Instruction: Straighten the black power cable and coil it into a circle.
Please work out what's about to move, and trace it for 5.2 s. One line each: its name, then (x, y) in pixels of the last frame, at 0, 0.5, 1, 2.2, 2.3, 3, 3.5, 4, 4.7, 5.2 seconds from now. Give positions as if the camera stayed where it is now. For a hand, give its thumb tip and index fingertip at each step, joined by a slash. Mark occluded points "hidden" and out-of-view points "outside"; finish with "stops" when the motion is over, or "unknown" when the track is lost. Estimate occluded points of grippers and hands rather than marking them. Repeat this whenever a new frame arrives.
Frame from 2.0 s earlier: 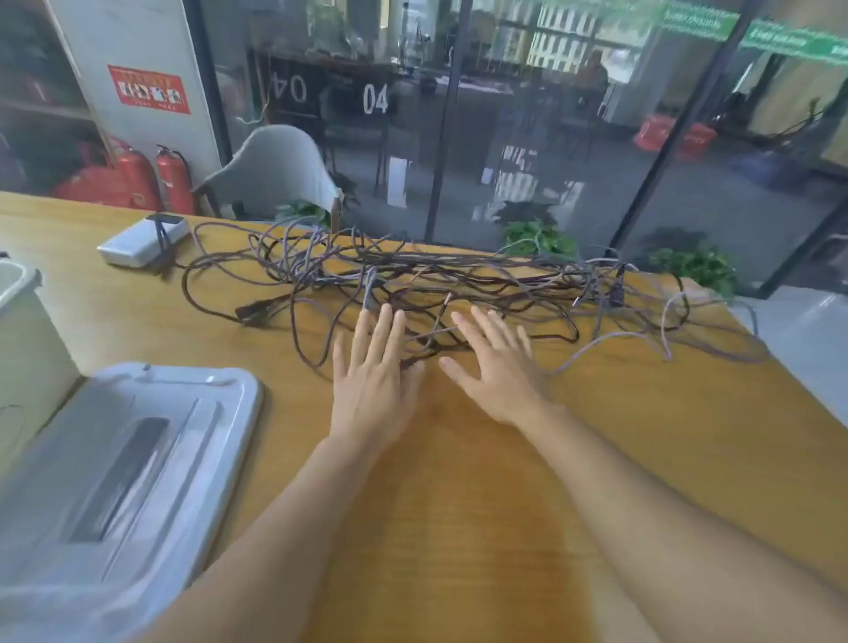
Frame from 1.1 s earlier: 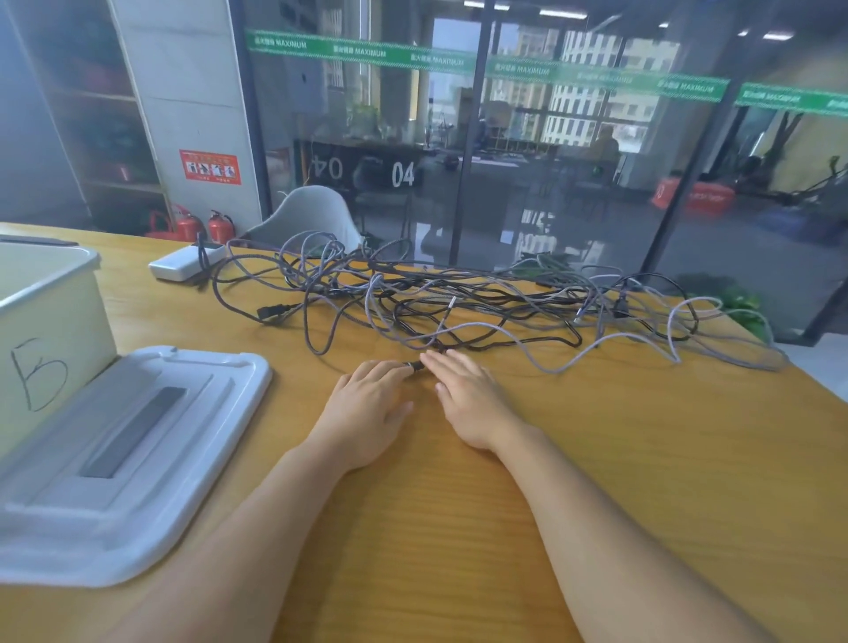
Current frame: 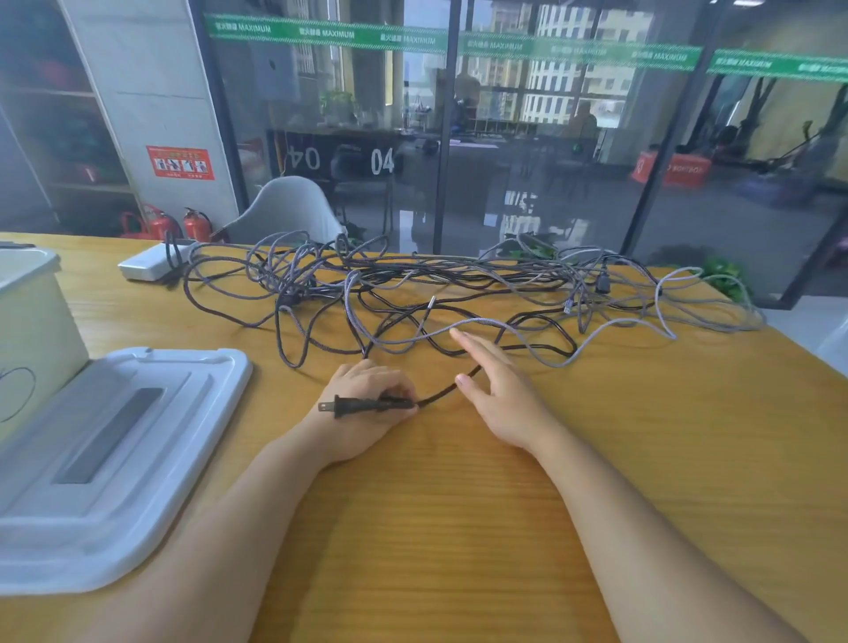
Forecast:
black power cable: (437, 395) (414, 371) (422, 388) (392, 394) (405, 393) (401, 375) (419, 356) (419, 350) (400, 394) (401, 400)
left hand: (416, 404)/(413, 398) (410, 390)/(411, 370) (412, 355)/(416, 375) (402, 392)/(423, 332) (416, 401)/(426, 335) (426, 389)/(412, 387) (400, 363)/(404, 363) (416, 365)/(420, 370) (354, 311)/(368, 318) (391, 351)/(393, 340)
right hand: (459, 374)/(450, 330) (437, 378)/(426, 368) (440, 393)/(440, 378) (402, 405)/(389, 373) (414, 389)/(408, 380) (426, 376)/(402, 341) (446, 358)/(445, 362) (432, 361)/(425, 369) (479, 377)/(487, 398) (459, 396)/(434, 388)

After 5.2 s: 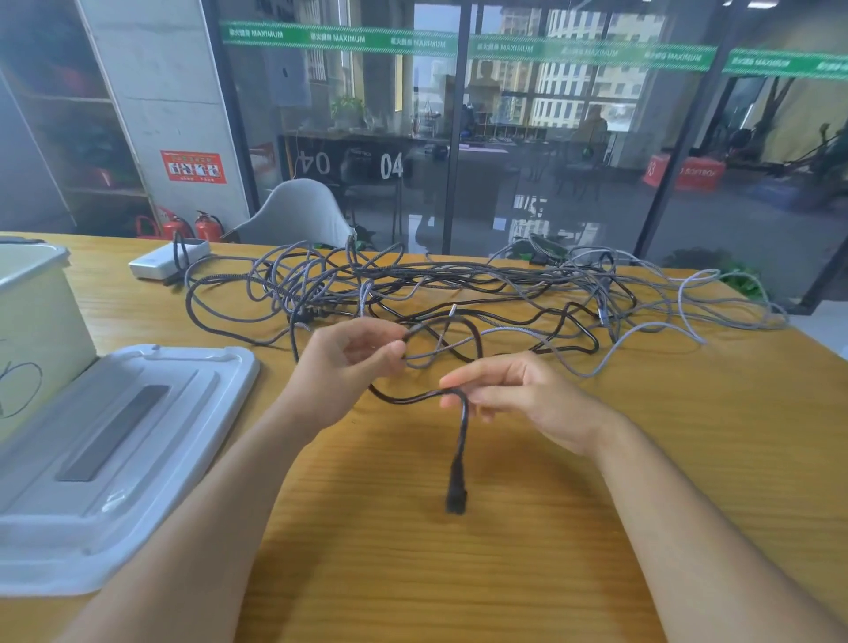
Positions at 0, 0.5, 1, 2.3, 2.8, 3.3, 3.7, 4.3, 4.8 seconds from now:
black power cable: (411, 399) (408, 436) (425, 431) (449, 411) (462, 458) (415, 424) (404, 388) (396, 388) (409, 393)
left hand: (401, 348)/(403, 337) (394, 373)/(411, 370) (368, 387)/(410, 376) (444, 396)/(443, 374) (477, 426)/(490, 353) (415, 320)/(414, 350) (370, 302)/(408, 304) (407, 313)/(457, 351) (355, 282)/(361, 331)
right hand: (472, 395)/(445, 387) (439, 410)/(432, 410) (469, 403)/(456, 371) (498, 317)/(490, 355) (491, 329)/(478, 361) (429, 361)/(421, 369) (430, 356)/(389, 365) (393, 403)/(411, 429) (461, 378)/(480, 406)

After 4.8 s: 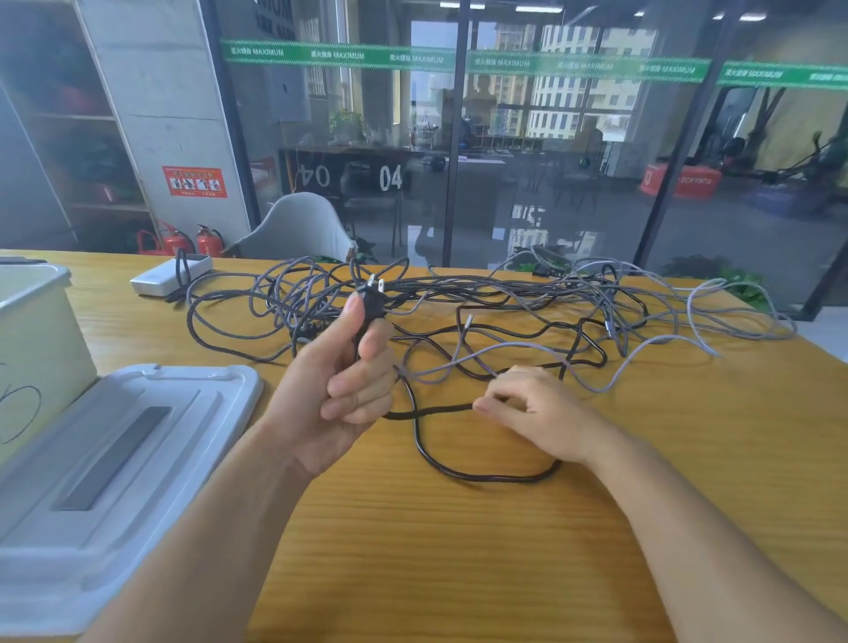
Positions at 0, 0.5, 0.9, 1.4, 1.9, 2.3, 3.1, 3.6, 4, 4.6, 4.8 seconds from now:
black power cable: (419, 414) (425, 449) (426, 447) (422, 386) (416, 421) (420, 423) (468, 393) (420, 385) (400, 413) (419, 433) (433, 438)
left hand: (364, 301)/(371, 352) (423, 343)/(466, 385) (428, 344)/(475, 381) (379, 318)/(425, 344) (388, 314)/(371, 365) (388, 313)/(361, 370) (447, 355)/(443, 406) (388, 332)/(408, 360) (389, 324)/(398, 363) (405, 333)/(391, 375) (435, 351)/(408, 393)
right hand: (471, 396)/(490, 424) (488, 354)/(464, 372) (444, 378)/(432, 363) (448, 394)/(450, 408) (421, 415)/(424, 461) (500, 388)/(510, 402) (464, 371)/(464, 345) (441, 391)/(438, 400) (413, 426)/(393, 446) (499, 413)/(508, 423) (494, 390)/(519, 407)

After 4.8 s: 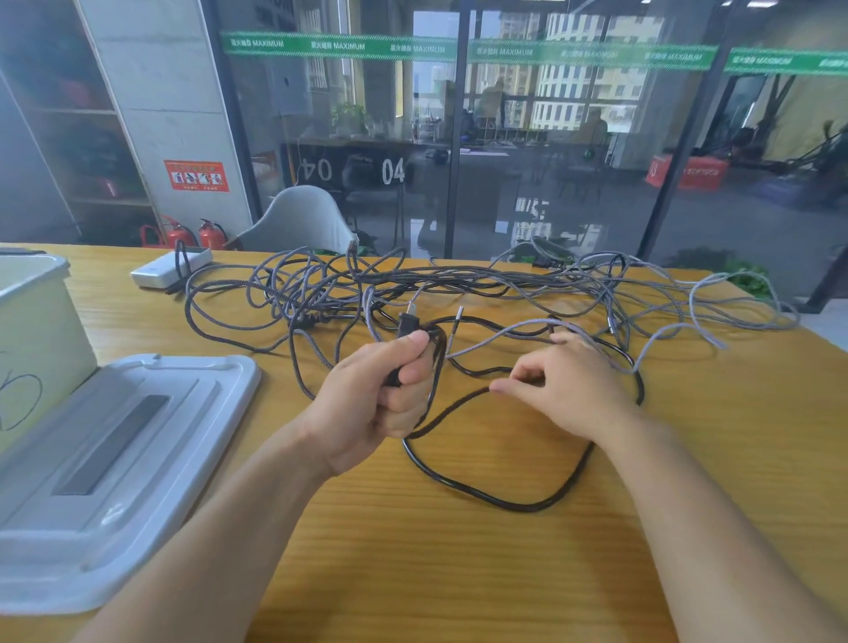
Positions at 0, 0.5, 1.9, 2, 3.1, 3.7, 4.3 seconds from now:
black power cable: (427, 426) (432, 373) (393, 398) (395, 409) (452, 398) (430, 369) (423, 368)
left hand: (428, 338)/(400, 379) (452, 365)/(427, 401) (392, 310)/(402, 350) (400, 314)/(402, 354) (437, 352)/(410, 388) (445, 357)/(425, 400) (450, 343)/(418, 406)
right hand: (489, 379)/(515, 395) (493, 343)/(462, 349) (408, 432)/(405, 475) (405, 429)/(429, 487) (519, 331)/(519, 371) (469, 333)/(469, 369) (458, 345)/(445, 362)

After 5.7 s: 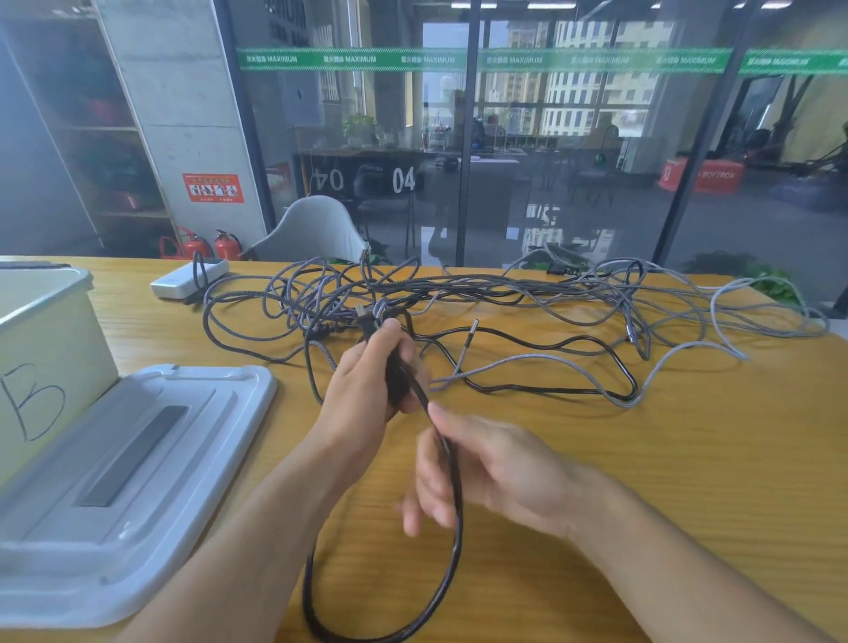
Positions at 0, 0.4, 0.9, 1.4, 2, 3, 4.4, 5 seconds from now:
black power cable: (408, 382) (458, 391) (474, 407) (485, 409) (477, 387) (458, 396) (388, 363) (393, 373)
left hand: (396, 322)/(407, 365) (432, 324)/(421, 372) (457, 345)/(441, 392) (478, 366)/(452, 411) (484, 388)/(463, 431) (479, 363)/(453, 410) (373, 308)/(378, 357) (370, 309)/(375, 356)
right hand: (425, 407)/(434, 491) (419, 455)/(483, 477) (580, 419)/(599, 427) (520, 386)/(557, 397) (517, 348)/(506, 378) (465, 388)/(476, 368) (472, 405)/(488, 417) (504, 398)/(511, 424)

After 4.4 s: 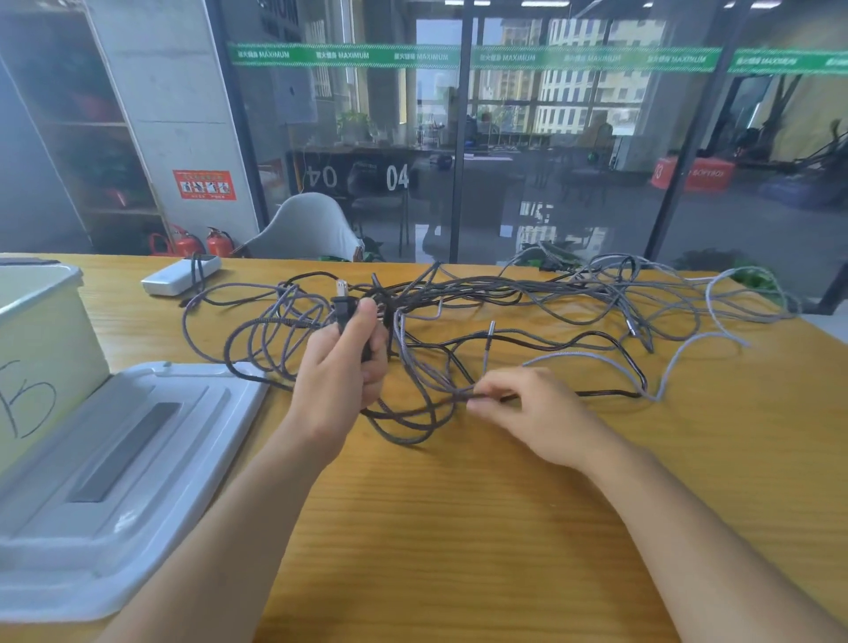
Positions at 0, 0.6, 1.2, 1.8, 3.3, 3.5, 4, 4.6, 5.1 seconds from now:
black power cable: (382, 358) (387, 367) (419, 366) (441, 390) (437, 363) (415, 354) (419, 348) (462, 367) (477, 366)
left hand: (367, 303)/(372, 352) (364, 305)/(369, 351) (379, 300)/(378, 351) (427, 331)/(418, 380) (441, 328)/(419, 375) (391, 304)/(401, 344) (415, 319)/(421, 365) (465, 345)/(416, 397) (461, 329)/(461, 345)
right hand: (465, 400)/(481, 411) (496, 391)/(503, 417) (573, 394)/(542, 412) (517, 440)/(529, 451) (422, 426)/(432, 470) (450, 429)/(462, 429) (502, 330)/(500, 319) (497, 328)/(470, 328) (528, 304)/(507, 347)

